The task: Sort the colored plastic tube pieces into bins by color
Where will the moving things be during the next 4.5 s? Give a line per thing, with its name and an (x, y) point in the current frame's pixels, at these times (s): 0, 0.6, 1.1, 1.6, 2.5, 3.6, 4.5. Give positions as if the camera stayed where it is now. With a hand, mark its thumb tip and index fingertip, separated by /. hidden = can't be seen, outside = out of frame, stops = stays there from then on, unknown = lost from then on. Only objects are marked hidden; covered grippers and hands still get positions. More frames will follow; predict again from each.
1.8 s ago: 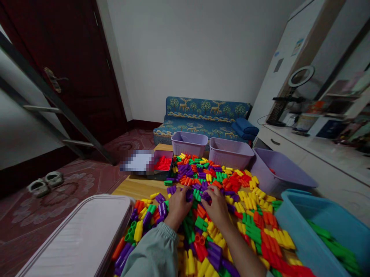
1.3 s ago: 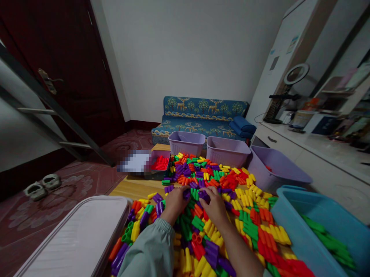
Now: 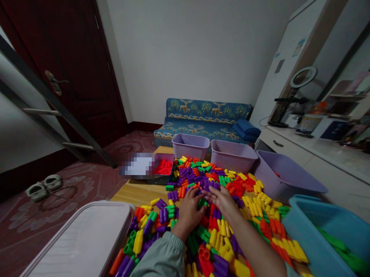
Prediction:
handful of purple tube pieces: (213, 189) (202, 143) hidden hidden hidden hidden hidden
handful of red tube pieces: hidden hidden hidden (231, 191) (235, 184) (225, 206) (215, 193)
left hand: (205, 207)/(206, 195) (204, 205)/(203, 194) (201, 203)/(201, 192) (187, 193)/(182, 185) (191, 202)/(184, 190) (191, 202)/(184, 190) (208, 191)/(207, 179)
right hand: (208, 186)/(211, 185) (201, 140)/(203, 137) (210, 181)/(210, 177) (230, 194)/(230, 186) (234, 172)/(235, 176) (224, 209)/(224, 203) (218, 197)/(212, 187)

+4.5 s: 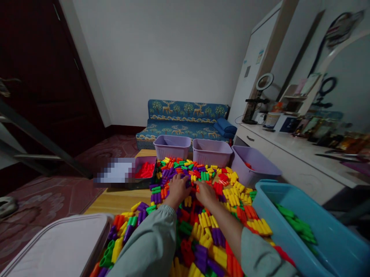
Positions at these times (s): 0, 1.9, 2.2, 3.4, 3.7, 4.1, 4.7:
handful of red tube pieces: (197, 189) (246, 162) (253, 168) stops
handful of yellow tube pieces: hidden hidden (229, 193) (225, 191) (226, 182) (222, 187) (219, 196)
right hand: (199, 193)/(194, 184) (235, 157)/(240, 153) (222, 175)/(225, 170) (228, 183)/(226, 186) (229, 175)/(227, 172) (222, 175)/(225, 176) (221, 191)/(219, 189)

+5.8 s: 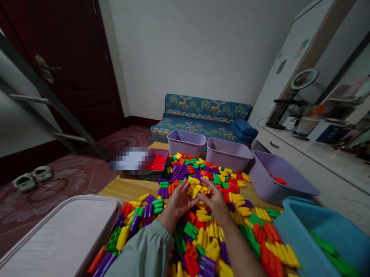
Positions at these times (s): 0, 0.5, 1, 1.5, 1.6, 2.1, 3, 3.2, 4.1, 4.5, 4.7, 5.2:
handful of yellow tube pieces: (197, 189) (199, 188) (205, 186) (205, 187) (206, 189) (213, 192) (224, 164) (226, 144) (229, 152) stops
handful of purple tube pieces: hidden hidden hidden hidden hidden hidden (198, 173) (200, 176) (193, 178) (194, 179) (198, 181) (201, 187)
left hand: (188, 180)/(194, 181) (197, 187)/(199, 185) (197, 186)/(198, 184) (206, 195)/(204, 178) (208, 198)/(205, 180) (200, 192)/(199, 180) (202, 178)/(195, 168) (204, 183)/(197, 171) (194, 184)/(192, 173) (192, 186)/(194, 174) (193, 188)/(201, 178) (194, 190)/(202, 179)
right hand: (199, 193)/(200, 179) (201, 189)/(202, 181) (204, 188)/(205, 183) (204, 189)/(204, 182) (202, 191)/(203, 182) (213, 185)/(212, 179) (231, 156)/(227, 157) (235, 136)/(229, 138) (210, 182)/(210, 179) (209, 188)/(207, 186) (210, 189)/(207, 187) (206, 197)/(202, 180)

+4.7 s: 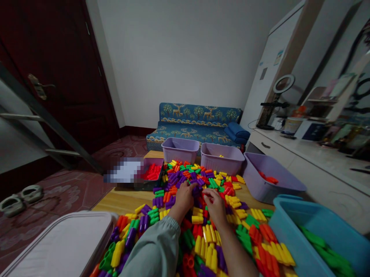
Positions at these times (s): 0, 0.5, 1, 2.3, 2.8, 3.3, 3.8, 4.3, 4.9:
handful of purple tube pieces: (193, 187) (196, 193) (196, 195) (197, 192) (194, 195) (193, 196) (187, 191) (182, 182) (181, 180)
left hand: (189, 195)/(196, 184) (190, 197)/(197, 185) (193, 204)/(197, 187) (186, 182)/(198, 186) (193, 190)/(200, 190) (196, 196)/(199, 192) (184, 187)/(188, 180) (183, 177)/(182, 171) (185, 173)/(185, 173)
right hand: (205, 195)/(202, 193) (202, 203)/(197, 186) (199, 202)/(196, 188) (202, 193)/(199, 186) (194, 201)/(193, 184) (193, 203)/(192, 187) (201, 193)/(199, 187) stops

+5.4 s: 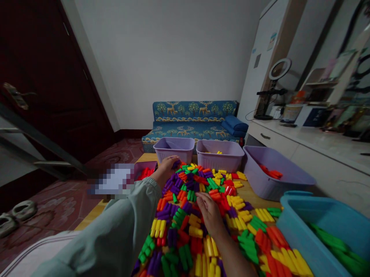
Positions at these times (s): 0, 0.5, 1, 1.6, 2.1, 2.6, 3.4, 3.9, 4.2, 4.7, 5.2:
handful of purple tube pieces: (176, 165) (175, 146) hidden hidden hidden hidden hidden hidden hidden hidden hidden
pile of mixed colored tube pieces: (198, 225) (198, 225) (198, 225) (194, 210) (194, 211) (196, 215) (199, 216) (202, 217) (204, 219) (204, 220) (204, 226)
left hand: (181, 157)/(178, 157) (178, 145)/(179, 136) (169, 157)/(176, 150) (186, 168)/(185, 165) (187, 172)/(185, 167) (185, 171)/(186, 170) (187, 177)/(183, 171) (200, 182)/(198, 176) (199, 178)/(196, 174) (200, 181)/(199, 179) (178, 157)/(181, 149)
right hand: (199, 198)/(194, 194) (199, 198)/(195, 195) (199, 198)/(196, 194) (192, 167)/(190, 166) (190, 171)/(191, 171) (202, 171)/(203, 177) (204, 180)/(206, 176) (218, 175)/(219, 175) (231, 172)/(233, 174) (215, 175)/(214, 173) (215, 160)/(214, 152)

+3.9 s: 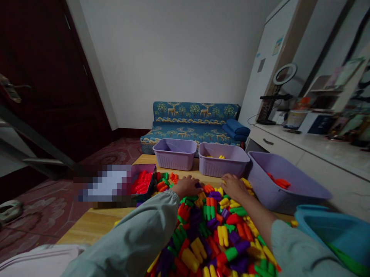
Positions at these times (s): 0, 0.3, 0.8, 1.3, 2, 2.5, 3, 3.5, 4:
lavender plastic bin: (175, 154) (175, 154) (175, 154) (175, 153) (173, 157) (173, 158) (174, 160) stops
pinkish lavender plastic bin: (223, 160) (223, 160) (223, 160) (224, 159) (224, 163) (225, 165) (227, 166) stops
pile of mixed colored tube pieces: (202, 226) (204, 228) (204, 229) (203, 237) stops
left hand: (203, 190)/(199, 182) (201, 184)/(198, 180) (202, 188)/(201, 186) (179, 161)/(182, 152) (172, 157)/(174, 160) unknown
right hand: (221, 181)/(222, 182) (235, 179)/(237, 181) (218, 182)/(217, 179) (220, 165)/(218, 157) (221, 168)/(217, 167) (223, 170)/(221, 171) (225, 171)/(222, 171) (220, 175)/(221, 164) (206, 226)/(202, 217)

